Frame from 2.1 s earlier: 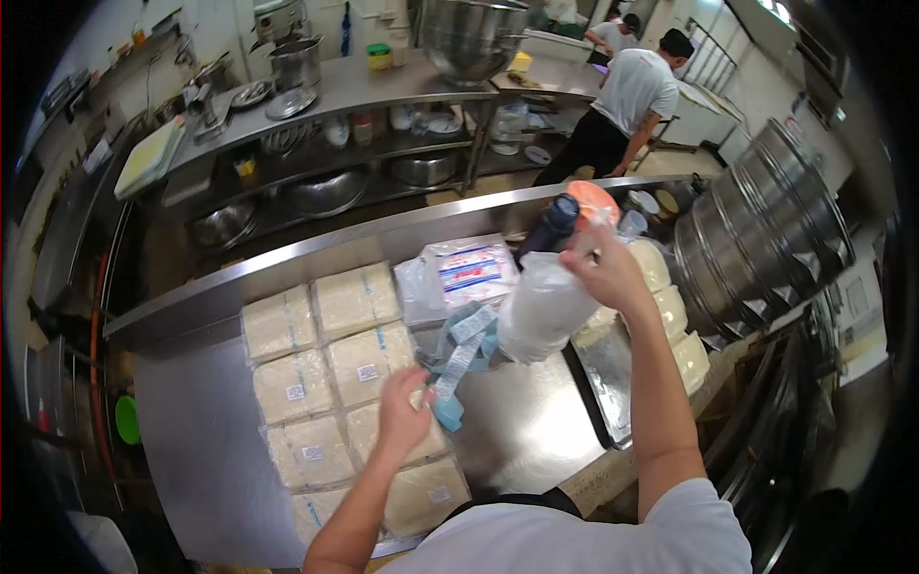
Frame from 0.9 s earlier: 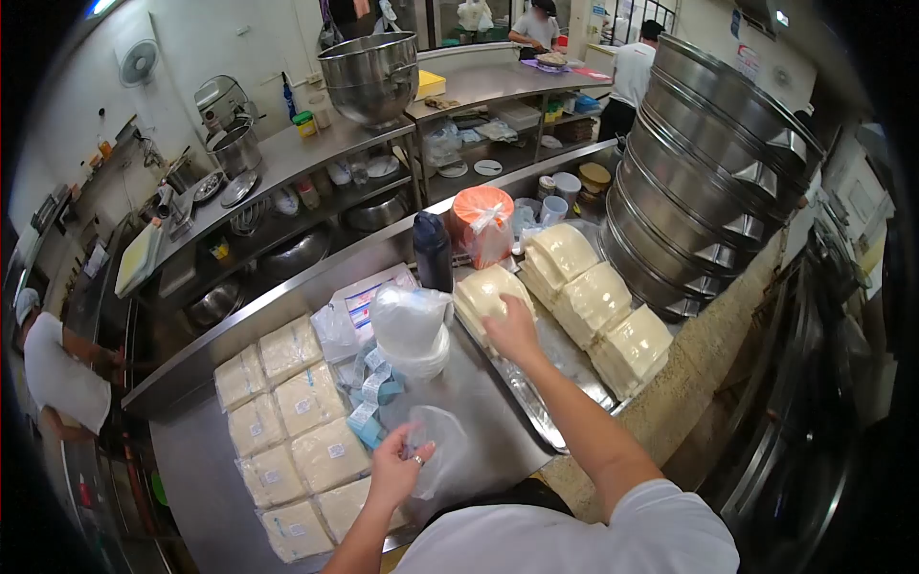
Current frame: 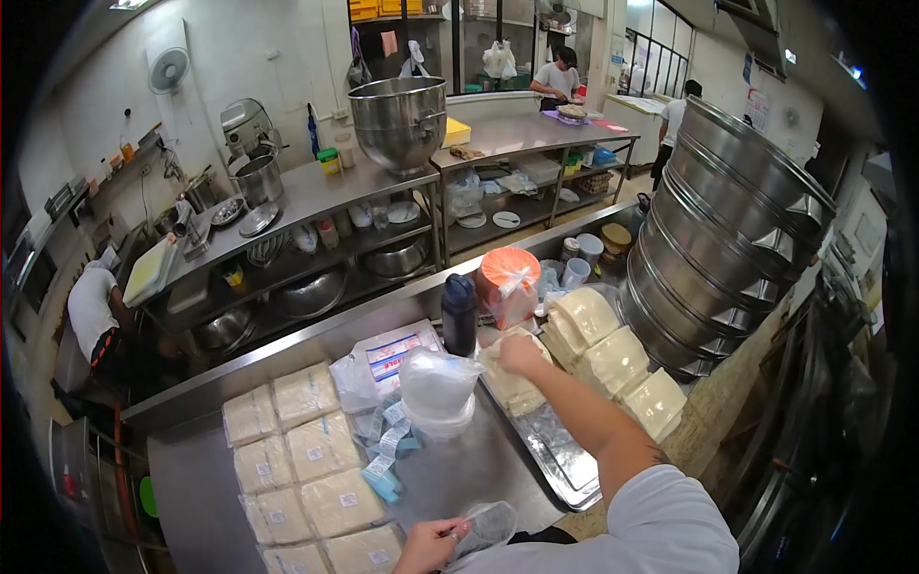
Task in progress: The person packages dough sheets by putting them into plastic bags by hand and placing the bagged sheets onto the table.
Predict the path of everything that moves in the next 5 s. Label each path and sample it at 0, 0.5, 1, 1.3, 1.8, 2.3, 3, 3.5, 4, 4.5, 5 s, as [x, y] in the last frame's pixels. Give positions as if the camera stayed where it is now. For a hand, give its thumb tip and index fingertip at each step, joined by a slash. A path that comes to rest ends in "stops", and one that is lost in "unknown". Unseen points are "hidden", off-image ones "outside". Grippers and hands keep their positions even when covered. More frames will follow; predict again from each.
clear plastic bag: [484, 528] [445, 537] [466, 513] [499, 527] [621, 538] [549, 565] [414, 520] [450, 490] [464, 481] [448, 510] [443, 519]
stack of square dough sheets: [513, 359] [586, 377] [508, 561] [542, 547] [628, 532] [565, 570] [442, 509] [468, 492] [468, 475] [459, 499] [445, 510]
left hand: [468, 527]/[467, 523] [429, 526]/[432, 522] [460, 501]/[461, 491] [525, 558]/[538, 543] [608, 571]/[609, 558] [616, 547]/[624, 542] [478, 545]/[486, 535] [460, 528]/[453, 526] [496, 525]/[490, 525] [497, 495]/[492, 493] [495, 503]/[493, 497]
right hand: [507, 357]/[511, 344] [613, 384]/[595, 369] outside/[512, 544] [550, 557]/[541, 534] [632, 543]/[635, 518] [572, 557]/[571, 535] [459, 527]/[451, 521] [486, 493]/[473, 478] [474, 476]/[463, 475] [472, 494]/[460, 499] [463, 507]/[450, 507]

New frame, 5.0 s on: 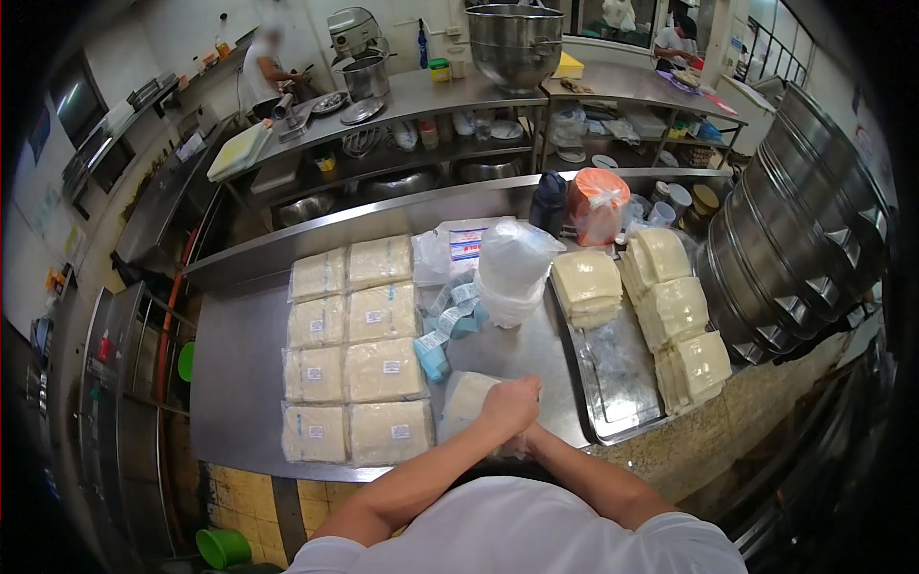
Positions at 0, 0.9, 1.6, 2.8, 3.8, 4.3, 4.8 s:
clear plastic bag: [477, 405] [497, 404] [484, 394] [481, 400] [481, 421] [495, 409] [496, 405]
stack of square dough sheets: [480, 402] [492, 402] [486, 394] [484, 398] [468, 422] [484, 411] [496, 405]
left hand: [534, 396]/[534, 390] [477, 345]/[466, 339] [535, 423]/[530, 423] [537, 410]/[536, 402] [463, 375]/[469, 378] [503, 413]/[490, 395] [557, 429]/[555, 421]
right hand: [499, 401]/[486, 399] [502, 406]/[497, 391] [506, 399]/[495, 398] [502, 407]/[495, 399] [482, 432]/[480, 404] [490, 416]/[496, 400] [512, 418]/[510, 404]

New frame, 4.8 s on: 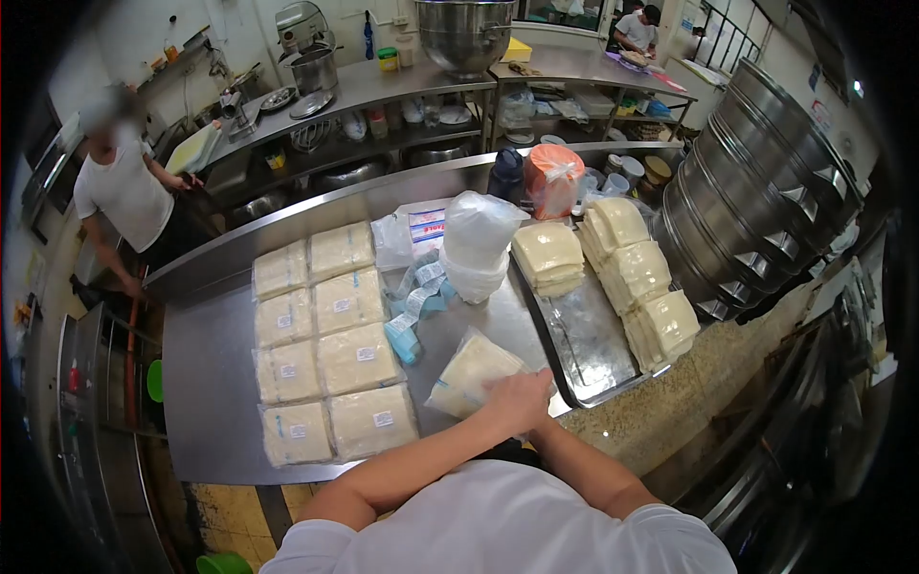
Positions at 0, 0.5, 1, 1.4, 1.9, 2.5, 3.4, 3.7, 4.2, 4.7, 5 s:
clear plastic bag: [477, 377] [511, 381] [511, 388] [500, 369] [475, 375] [493, 391] [488, 368] [490, 364] [494, 362] [490, 366] [490, 373]
stack of square dough sheets: [477, 377] [509, 379] [506, 387] [497, 367] [475, 373] [485, 390] [487, 356] [491, 354] [493, 353] [487, 356] [488, 358]
left hand: [542, 392]/[539, 385] [482, 343]/[460, 328] [468, 343]/[475, 351] [490, 342]/[473, 327] [549, 389]/[555, 380] [461, 341]/[468, 349] [457, 390]/[451, 387] [486, 418]/[476, 390] [491, 399]/[487, 383] [474, 399]/[451, 371] [471, 416]/[467, 428]
right hand: [493, 390]/[488, 377] [515, 387]/[505, 364] [523, 400]/[515, 383] [497, 377]/[497, 358] [494, 370]/[489, 357] [503, 398]/[493, 381] [476, 400]/[476, 367] [511, 426]/[508, 402] [518, 394]/[517, 375] [505, 359]/[527, 332] [514, 406]/[522, 412]

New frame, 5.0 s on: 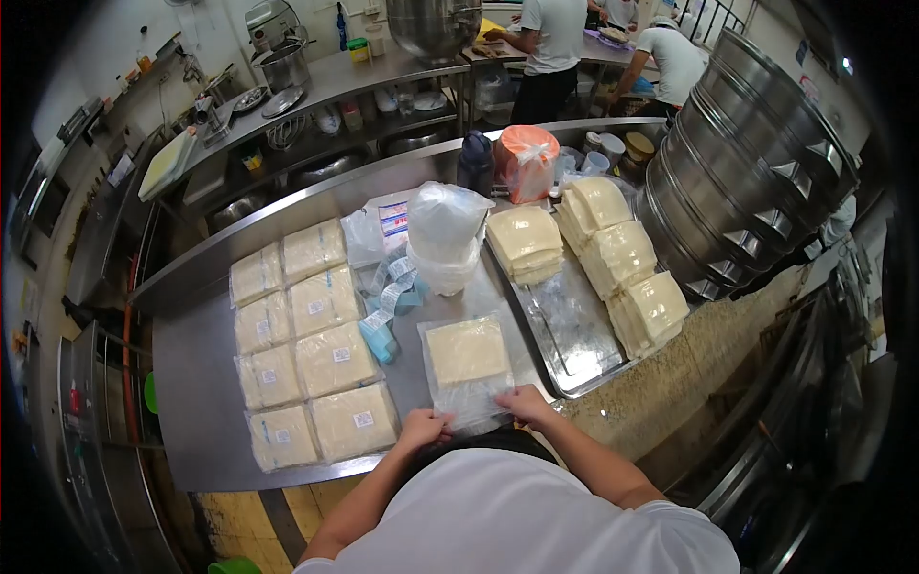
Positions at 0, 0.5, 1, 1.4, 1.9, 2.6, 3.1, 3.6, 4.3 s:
clear plastic bag: [468, 367] [463, 350] [435, 349] [393, 403] [271, 349] [260, 322] stops
stack of square dough sheets: [465, 352] [463, 350] [434, 349] [392, 404] [269, 349] [259, 322] stops
clear plastic bag: hidden hidden hidden hidden hidden hidden [391, 209] [432, 209] [481, 333]
left hand: [450, 412]/[449, 425] [489, 397]/[484, 363] [433, 363]/[433, 355] [351, 381]/[385, 382] [265, 371]/[271, 353] [238, 335]/[234, 333] [299, 330]/[289, 316] [406, 386]/[412, 380] [473, 343]/[477, 336]
right hand: [494, 401]/[504, 406] [499, 357]/[510, 344] [440, 342]/[442, 343] [366, 372]/[384, 368] [284, 352]/[289, 345] [272, 316]/[276, 290] [323, 284]/[325, 256] [426, 179]/[442, 187] [559, 296]/[550, 306]

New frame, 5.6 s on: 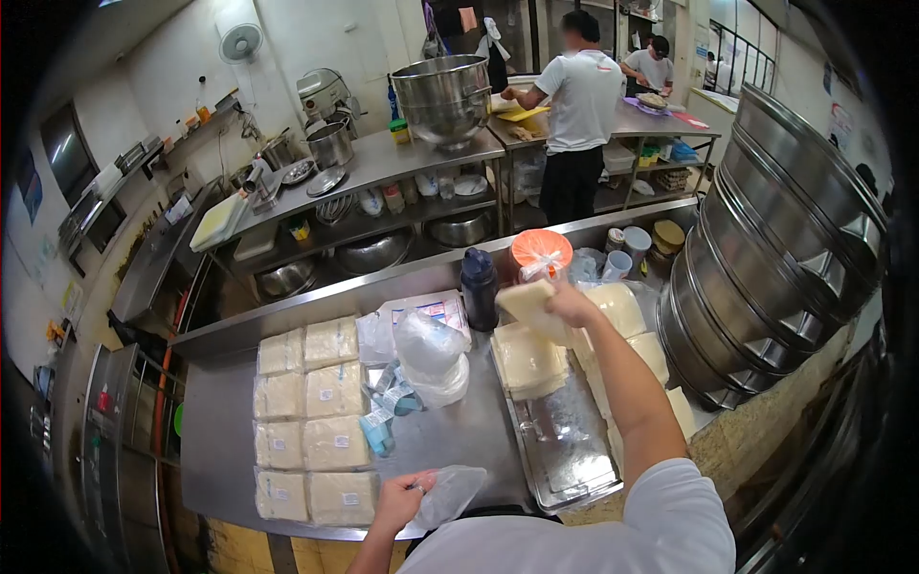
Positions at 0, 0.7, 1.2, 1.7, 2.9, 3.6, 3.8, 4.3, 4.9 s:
clear plastic bag: [449, 494] [455, 448] [430, 451] [415, 449] [407, 448] [427, 453] [429, 457] [412, 467] [397, 476]
stack of square dough sheets: [536, 309] [459, 507] [470, 479] [461, 461] [428, 461] [467, 457] [454, 462] [435, 474] [417, 478]
left hand: [431, 480]/[433, 474] [435, 453]/[438, 442] [414, 490]/[413, 478] [415, 487]/[411, 476] [449, 471]/[455, 464] [432, 492]/[427, 492] [442, 510]/[436, 505] [466, 472]/[466, 463] [464, 484]/[463, 482]
right hand: [543, 308]/[536, 301] [464, 518]/[459, 486] [463, 489]/[471, 467] [458, 471]/[469, 448] [429, 467]/[431, 453] [461, 465]/[461, 450] [455, 470]/[455, 454] [442, 473]/[441, 464] [432, 485]/[427, 477]

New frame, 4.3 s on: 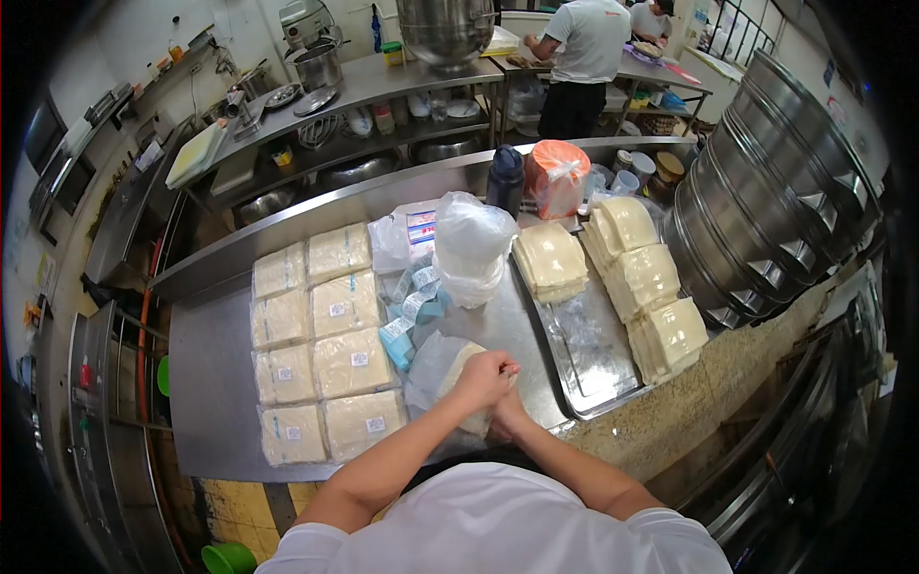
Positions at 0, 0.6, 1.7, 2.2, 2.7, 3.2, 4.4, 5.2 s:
clear plastic bag: [448, 376] [435, 387] [450, 380] [468, 364] [456, 359] [449, 370] [508, 400] [472, 377]
stack of square dough sheets: [471, 382] [452, 389] [461, 382] [475, 369] [464, 360] [458, 366] [496, 392] [470, 365]
left hand: [514, 372]/[511, 363] [519, 382]/[518, 379] [519, 399]/[521, 388] [477, 417]/[471, 415] [465, 425]/[461, 424] [461, 438]/[456, 439] [447, 397]/[453, 408] [476, 435]/[461, 406]
right hand: [484, 377]/[480, 369] [475, 392]/[466, 385] [472, 393]/[466, 383] [486, 370]/[479, 363] [476, 359]/[467, 348] [470, 367]/[464, 359] [520, 391]/[501, 384] [504, 431]/[501, 412]

